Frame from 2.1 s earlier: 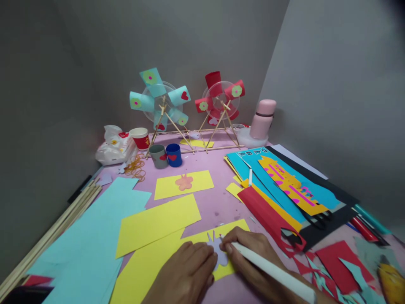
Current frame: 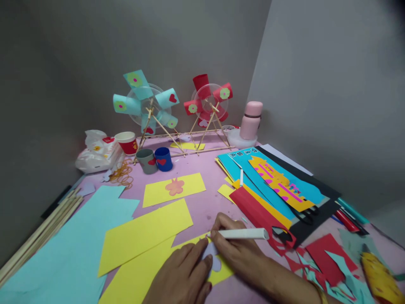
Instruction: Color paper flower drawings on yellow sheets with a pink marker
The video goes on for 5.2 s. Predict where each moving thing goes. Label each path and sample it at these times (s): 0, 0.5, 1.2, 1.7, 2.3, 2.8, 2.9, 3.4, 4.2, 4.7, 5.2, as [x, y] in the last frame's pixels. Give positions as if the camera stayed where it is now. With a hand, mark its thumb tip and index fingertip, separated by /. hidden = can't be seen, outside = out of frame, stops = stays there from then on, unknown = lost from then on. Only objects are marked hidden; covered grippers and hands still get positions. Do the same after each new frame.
white marker with pink tip: [237, 234] [242, 231] [239, 234] [239, 234] [241, 234] [240, 233] [241, 233] [243, 232] [248, 230] [251, 232] [252, 234]
right hand: [215, 230]/[217, 241] [216, 231]/[220, 240] [215, 231]/[217, 241] [219, 235]/[215, 245] [216, 235]/[222, 244] [217, 234]/[224, 244] [217, 234]/[224, 243] [220, 233]/[225, 242] [226, 237]/[232, 242] [230, 239]/[235, 244] [233, 243]/[236, 248]

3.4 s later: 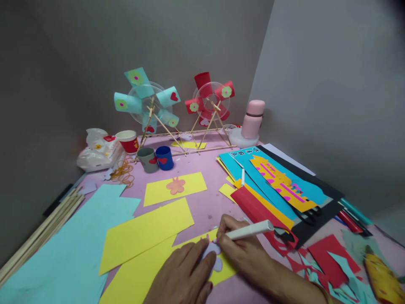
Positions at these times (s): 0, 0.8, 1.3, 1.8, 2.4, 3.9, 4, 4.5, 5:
white marker with pink tip: [244, 231] [250, 230] [253, 232] [254, 234] [253, 233] [248, 241] [249, 240] [251, 235] [255, 236]
right hand: [221, 233]/[227, 242] [227, 236]/[234, 242] [231, 238]/[236, 244] [234, 243]/[238, 248] [231, 237]/[235, 243] [227, 248]/[229, 255] [228, 247]/[230, 255] [231, 248]/[235, 252] [231, 246]/[234, 253]

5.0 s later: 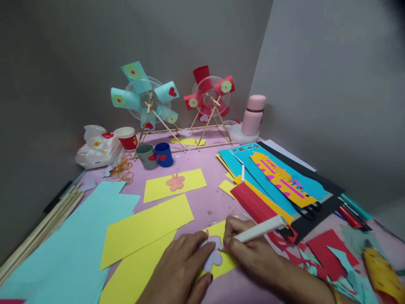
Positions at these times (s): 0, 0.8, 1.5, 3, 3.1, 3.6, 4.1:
left hand: [206, 271]/[219, 247] [210, 258]/[219, 248] [209, 257]/[220, 243] [209, 257]/[220, 244] [209, 257]/[220, 244] [208, 257]/[220, 244] [209, 258]/[219, 258]
right hand: [231, 241]/[233, 248] [230, 243]/[231, 249] [226, 243]/[228, 250] [230, 245]/[235, 251] [231, 246]/[235, 252] [232, 252]/[237, 256] [231, 253]/[236, 258]

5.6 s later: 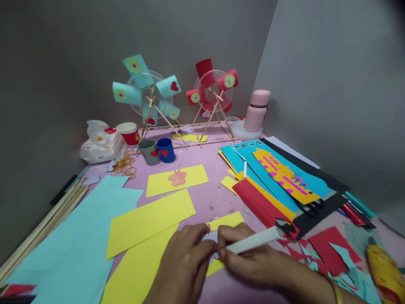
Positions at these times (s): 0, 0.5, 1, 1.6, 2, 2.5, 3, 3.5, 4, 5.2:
white marker with pink tip: [249, 243] [249, 250] [264, 223] [259, 220] [242, 213] [238, 217] [238, 218] [239, 216] [237, 218] [236, 218]
left hand: [210, 251]/[218, 250] [209, 251]/[217, 253] [208, 252]/[218, 254] [213, 258]/[219, 259] [219, 271]/[220, 252] [227, 283]/[218, 253] stops
right hand: [223, 254]/[229, 258] [222, 259]/[224, 268] [233, 228]/[238, 236] [231, 225]/[237, 233] [217, 224]/[222, 231] [212, 223]/[219, 232] [213, 221]/[218, 230] [214, 220]/[219, 228] [212, 222]/[217, 231] [212, 225]/[218, 232]

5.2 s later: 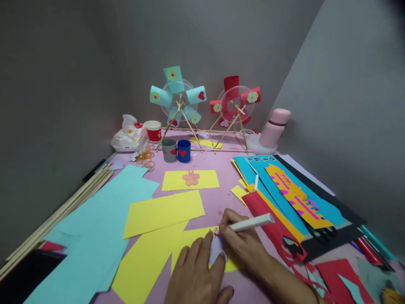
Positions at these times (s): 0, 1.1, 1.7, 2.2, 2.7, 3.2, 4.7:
left hand: [228, 288]/[222, 258] [218, 286]/[222, 258] [229, 287]/[223, 256] stops

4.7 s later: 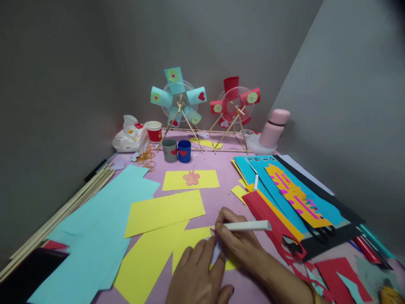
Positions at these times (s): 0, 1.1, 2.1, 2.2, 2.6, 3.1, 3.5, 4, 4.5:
white marker with pink tip: [242, 226] [241, 227] [244, 227] [243, 227] [241, 227] [243, 227] [242, 230] [239, 230] [257, 224]
left hand: [230, 286]/[224, 258] [231, 286]/[225, 255] [231, 281]/[224, 255] [230, 283]/[225, 255] [230, 286]/[224, 255] [230, 285]/[224, 255] [230, 286]/[224, 254] [230, 286]/[222, 258] [216, 269]/[225, 252]
right hand: [218, 224]/[220, 234] [217, 224]/[220, 234] [218, 228]/[223, 238] [218, 227]/[223, 237] [217, 225]/[221, 235] [218, 228]/[223, 238] [217, 229]/[221, 239] [215, 233]/[219, 242] [228, 215]/[232, 226]

